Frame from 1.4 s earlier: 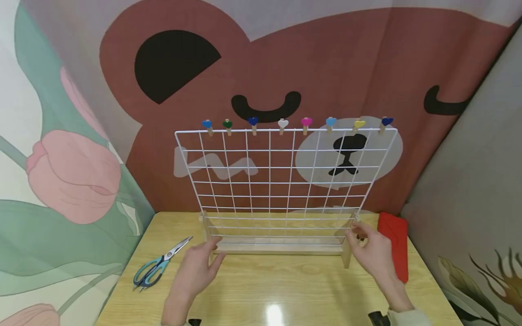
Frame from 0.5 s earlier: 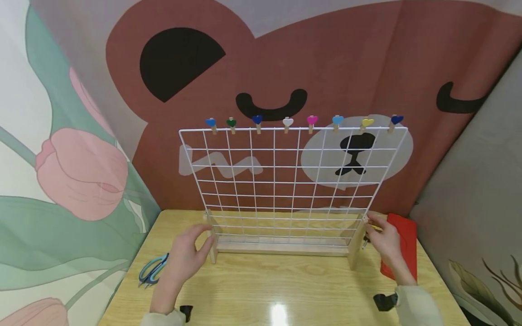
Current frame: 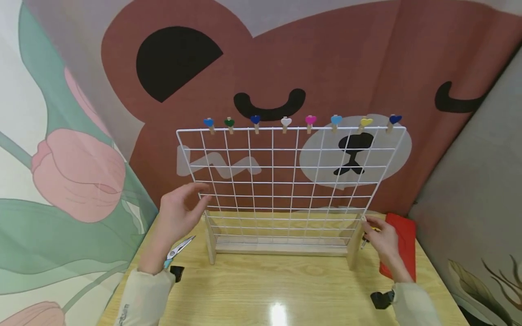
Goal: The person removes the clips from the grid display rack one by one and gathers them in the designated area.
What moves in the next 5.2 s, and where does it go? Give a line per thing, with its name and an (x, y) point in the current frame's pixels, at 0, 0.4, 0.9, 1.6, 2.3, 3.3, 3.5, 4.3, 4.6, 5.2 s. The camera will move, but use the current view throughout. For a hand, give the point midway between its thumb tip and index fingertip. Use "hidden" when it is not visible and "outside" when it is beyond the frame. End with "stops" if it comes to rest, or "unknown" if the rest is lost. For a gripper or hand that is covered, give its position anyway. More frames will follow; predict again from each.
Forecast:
blue heart wooden clip: (210, 125) (210, 125) (210, 125) (210, 125) (212, 126) (211, 126) (207, 117) (206, 177) (218, 207) (216, 238)
left hand: (210, 194) (210, 168) (207, 147) (208, 118) (216, 121) (212, 117) (207, 110) (208, 172) (218, 205) (219, 234)

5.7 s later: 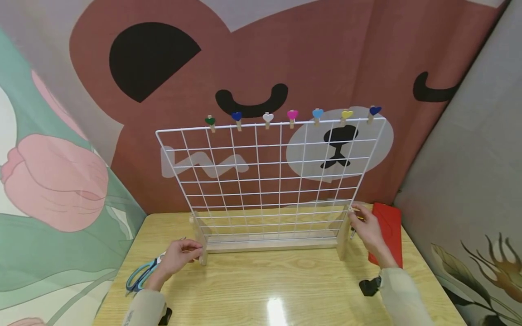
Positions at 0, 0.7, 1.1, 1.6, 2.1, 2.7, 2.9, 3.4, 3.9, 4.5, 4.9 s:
blue heart wooden clip: (201, 255) (204, 275) stops
left hand: (204, 250) (205, 271) (207, 272) (206, 272) (206, 271) (195, 253) (192, 236) (195, 203) (207, 176) (208, 140) (205, 125)

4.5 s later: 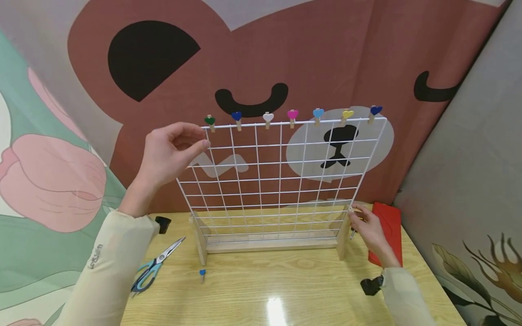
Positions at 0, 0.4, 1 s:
left hand: (207, 139) (205, 124) (210, 110)

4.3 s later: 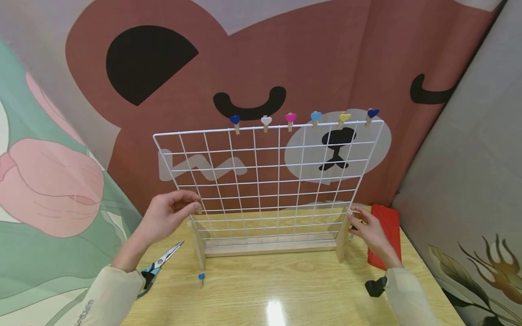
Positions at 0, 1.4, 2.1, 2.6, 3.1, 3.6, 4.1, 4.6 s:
green heart wooden clip: (200, 210) (196, 263) (192, 276) (192, 277) stops
left hand: (200, 205) (200, 256) (194, 271) (194, 274) (194, 277) (195, 278) (194, 276) (186, 271)

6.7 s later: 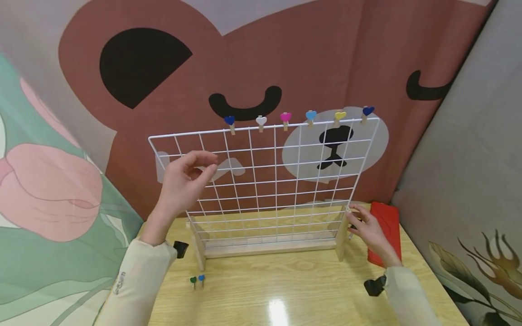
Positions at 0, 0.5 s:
left hand: (219, 164) (226, 129)

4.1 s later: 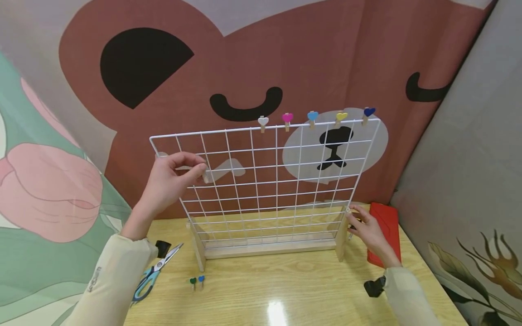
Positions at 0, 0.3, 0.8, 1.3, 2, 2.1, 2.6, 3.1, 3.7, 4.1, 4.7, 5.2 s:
navy heart wooden clip: (205, 175) (203, 195) (204, 216) (200, 246) (183, 277) (182, 278) (181, 289) (186, 285) stops
left hand: (206, 166) (207, 188) (209, 211) (202, 239) (184, 271) (183, 274) (182, 287) (186, 283) (187, 282) (183, 278) (178, 253) (190, 225)

